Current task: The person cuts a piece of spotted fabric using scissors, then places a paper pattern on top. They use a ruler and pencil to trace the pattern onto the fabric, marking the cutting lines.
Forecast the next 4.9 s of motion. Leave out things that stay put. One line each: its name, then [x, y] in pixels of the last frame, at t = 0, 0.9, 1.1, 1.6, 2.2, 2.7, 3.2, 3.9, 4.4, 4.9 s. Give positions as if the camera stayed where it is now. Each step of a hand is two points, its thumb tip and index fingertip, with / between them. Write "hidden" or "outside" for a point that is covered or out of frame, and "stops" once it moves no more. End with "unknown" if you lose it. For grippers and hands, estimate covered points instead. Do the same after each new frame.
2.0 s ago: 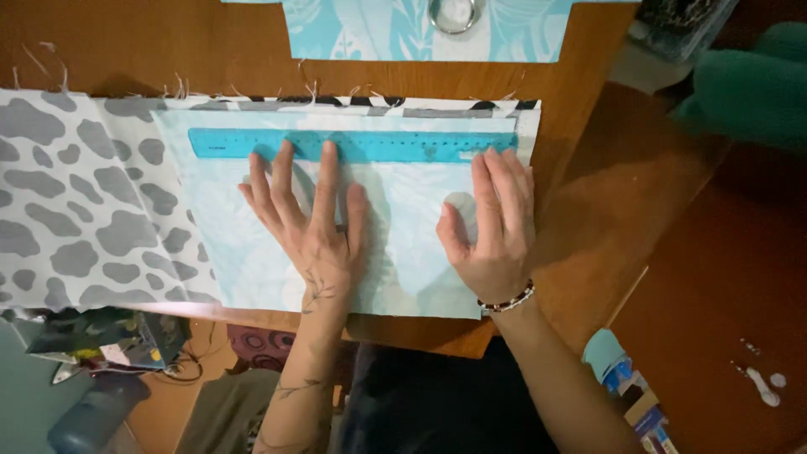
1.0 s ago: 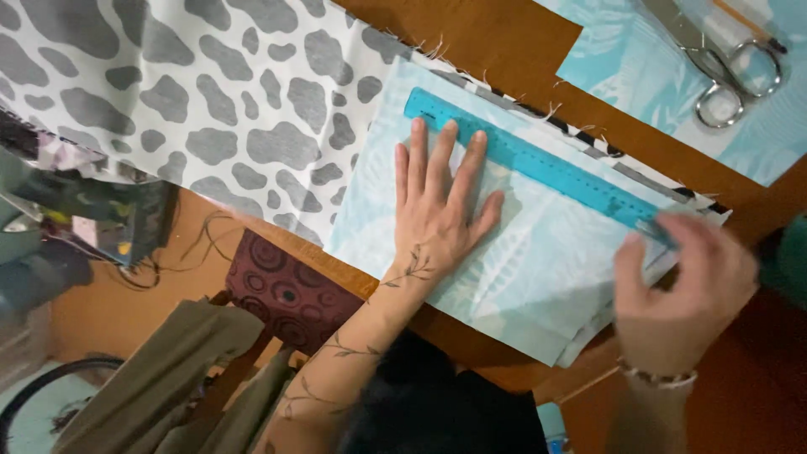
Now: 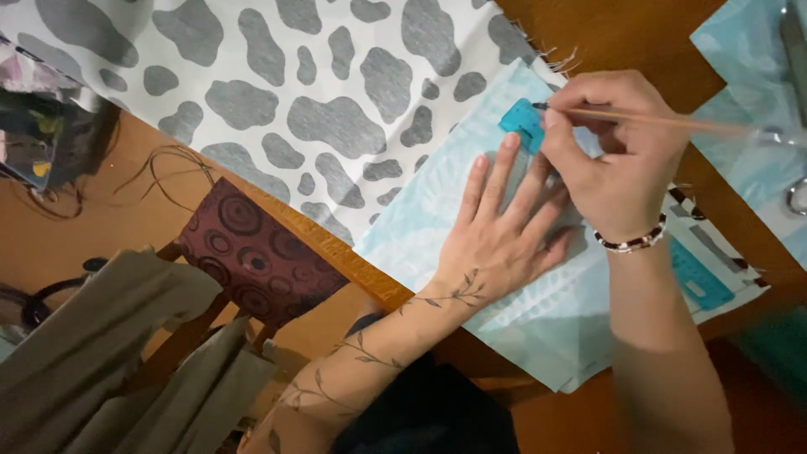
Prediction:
turquoise plastic ruler: [603, 195] [599, 199] [593, 190] [585, 181] [584, 175] [584, 175] [583, 176] [586, 184] hidden hidden
orange pen with clear cap: [668, 122] [672, 143] [667, 140] [660, 134] [655, 130] [655, 132] [653, 133] [598, 264] hidden hidden
left hand: [576, 232]/[562, 187] [572, 230]/[558, 183] [570, 223]/[553, 168] [572, 222]/[550, 155] [580, 222]/[546, 151] [584, 224]/[546, 147] [584, 224]/[547, 149] [548, 220]/[534, 191] [547, 222]/[563, 176] [555, 182]/[550, 136]
right hand: [555, 103]/[561, 98] [553, 99]/[550, 101] [554, 101]/[552, 101] [556, 100]/[553, 101] [559, 105]/[555, 100] [556, 100]/[554, 102] [553, 100]/[553, 101] [583, 203]/[602, 186] [731, 180]/[754, 161] outside

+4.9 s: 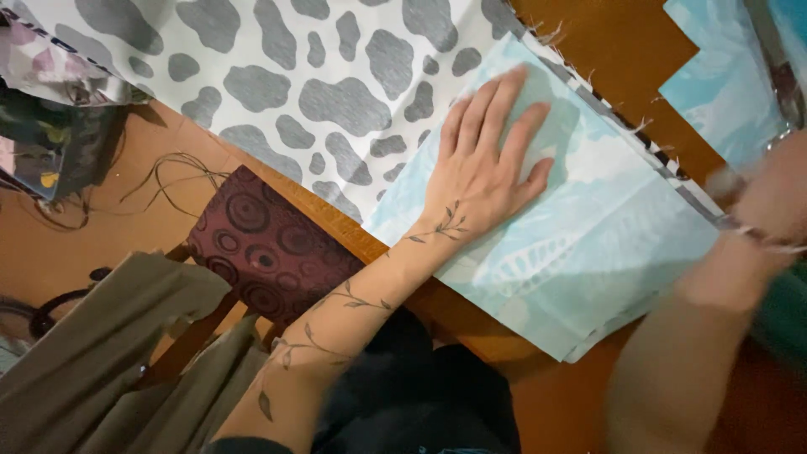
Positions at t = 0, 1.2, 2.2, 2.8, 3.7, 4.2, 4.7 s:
orange pen with clear cap: hidden [607, 101] [602, 99] [618, 93] [425, 248] [413, 249] [414, 249]
left hand: [546, 152]/[540, 107] [514, 174]/[517, 81] [532, 152]/[513, 94] [521, 160]/[517, 88] [459, 280]/[450, 244] [463, 278]/[449, 241] [461, 274]/[451, 237]
right hand: [767, 106]/[780, 93] [531, 47]/[527, 52] [527, 48]/[525, 48] [536, 34]/[543, 40] [360, 238]/[363, 237] [363, 228]/[365, 235] [364, 227]/[367, 233]

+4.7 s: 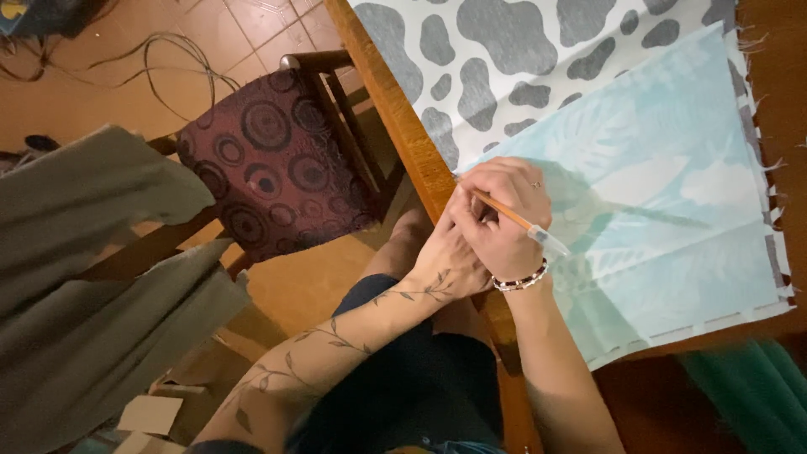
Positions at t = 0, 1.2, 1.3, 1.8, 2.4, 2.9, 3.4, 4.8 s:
orange pen with clear cap: [514, 217] [675, 376] [673, 379] [699, 401] [700, 390] [690, 362] [688, 383] [711, 391]
pale blue rectangular pattern piece: [641, 199] [641, 199] [641, 199] [616, 240] [632, 247] [637, 242] [631, 235] [609, 277]
left hand: [512, 258]/[510, 219] [548, 295]/[568, 230] [552, 316]/[598, 291] [586, 356]/[585, 354] [587, 365]/[584, 361] [572, 384]/[602, 359] [584, 357]/[590, 354] [513, 258]/[495, 224]
right hand: [464, 178]/[468, 185] [608, 382]/[626, 386] [612, 383]/[635, 407] [631, 396]/[651, 423] [633, 385]/[642, 407] [596, 349]/[625, 371] [613, 375]/[631, 396] [633, 361]/[651, 385]

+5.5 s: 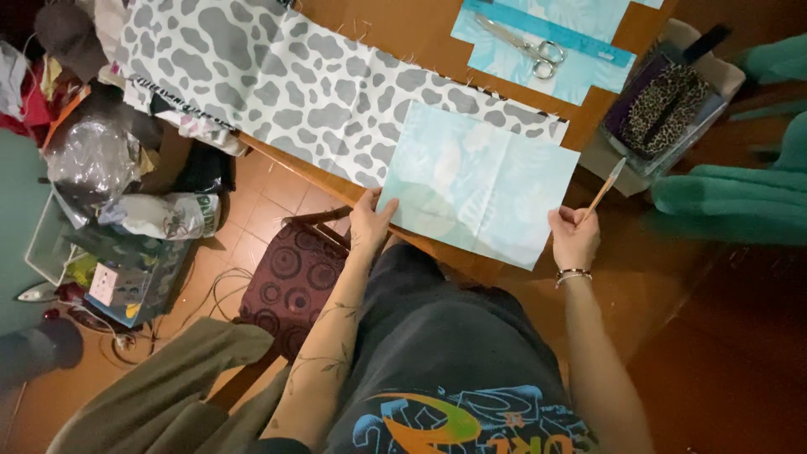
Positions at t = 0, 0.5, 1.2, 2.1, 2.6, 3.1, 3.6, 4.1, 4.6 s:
turquoise plastic ruler: [550, 32] [550, 32] [550, 32] [515, 150] [529, 163] [535, 169] stops
orange pen with clear cap: [601, 193] [675, 118] hidden [555, 206] [626, 237] [628, 230] [596, 152] [595, 144] [574, 138]
pale blue rectangular pattern piece: [479, 180] [494, 89] outside hidden hidden hidden hidden hidden hidden
left hand: [398, 199]/[388, 190] [377, 74]/[382, 73] outside [512, 170]/[515, 135] [504, 212]/[536, 160] [511, 232]/[541, 158] stops
right hand: [553, 214]/[575, 219] [589, 126]/[605, 139] [591, 22]/[607, 12] [503, 224]/[520, 229] [592, 251]/[570, 251] [585, 221]/[584, 220] [572, 139]/[577, 138] [574, 132]/[575, 133] [566, 133]/[566, 130]

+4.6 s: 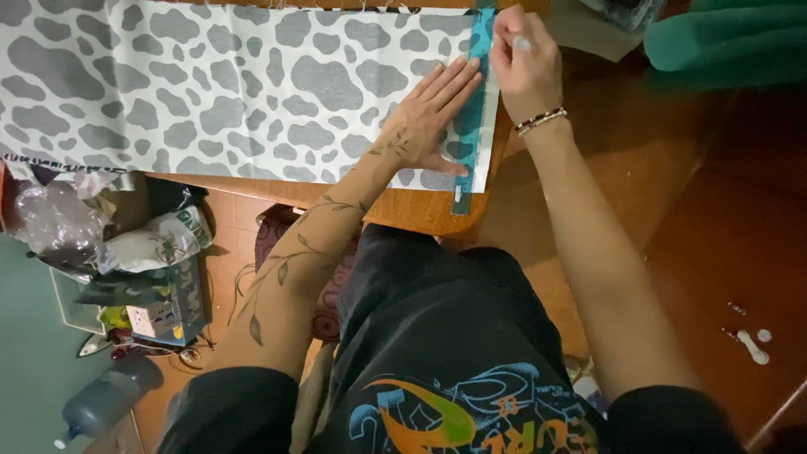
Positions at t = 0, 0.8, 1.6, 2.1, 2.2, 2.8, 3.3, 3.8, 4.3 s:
turquoise plastic ruler: [473, 111] [474, 110] [477, 109] [475, 107] [474, 107] [407, 110] [282, 102] [279, 109] [285, 113]
orange pen with clear cap: [514, 40] [513, 67] [495, 194] [537, 9] [574, 5] [481, 78] [488, 86] [472, 55] [292, 21]
left hand: [474, 183]/[481, 77] [473, 183]/[480, 76] [472, 184]/[482, 77] [470, 182]/[478, 77] [469, 182]/[478, 77] [403, 186]/[396, 85] [278, 175]/[262, 80] [264, 177]/[253, 79] [269, 173]/[253, 78]
right hand: [504, 36]/[501, 34] [496, 52]/[491, 55] [482, 199]/[482, 198] [508, 13]/[508, 16] [521, 14]/[518, 26] [467, 144]/[483, 64] [472, 148]/[483, 72] [457, 105]/[470, 80] [260, 19]/[266, 23]

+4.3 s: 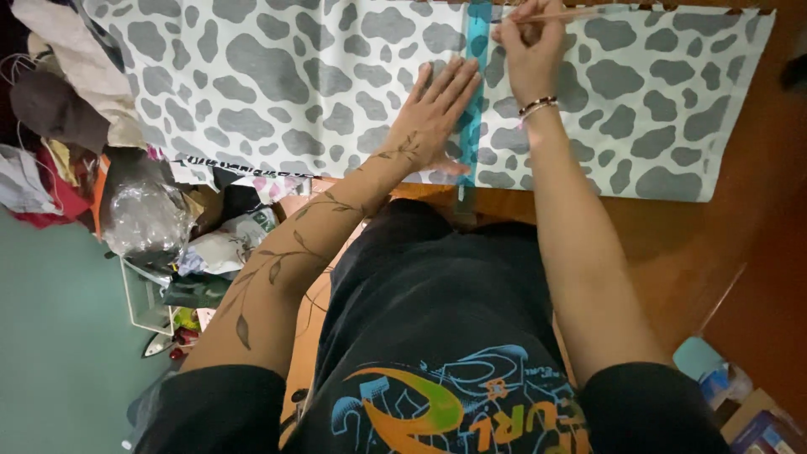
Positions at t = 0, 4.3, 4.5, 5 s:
orange pen with clear cap: [555, 15] hidden [515, 119] [506, 206]

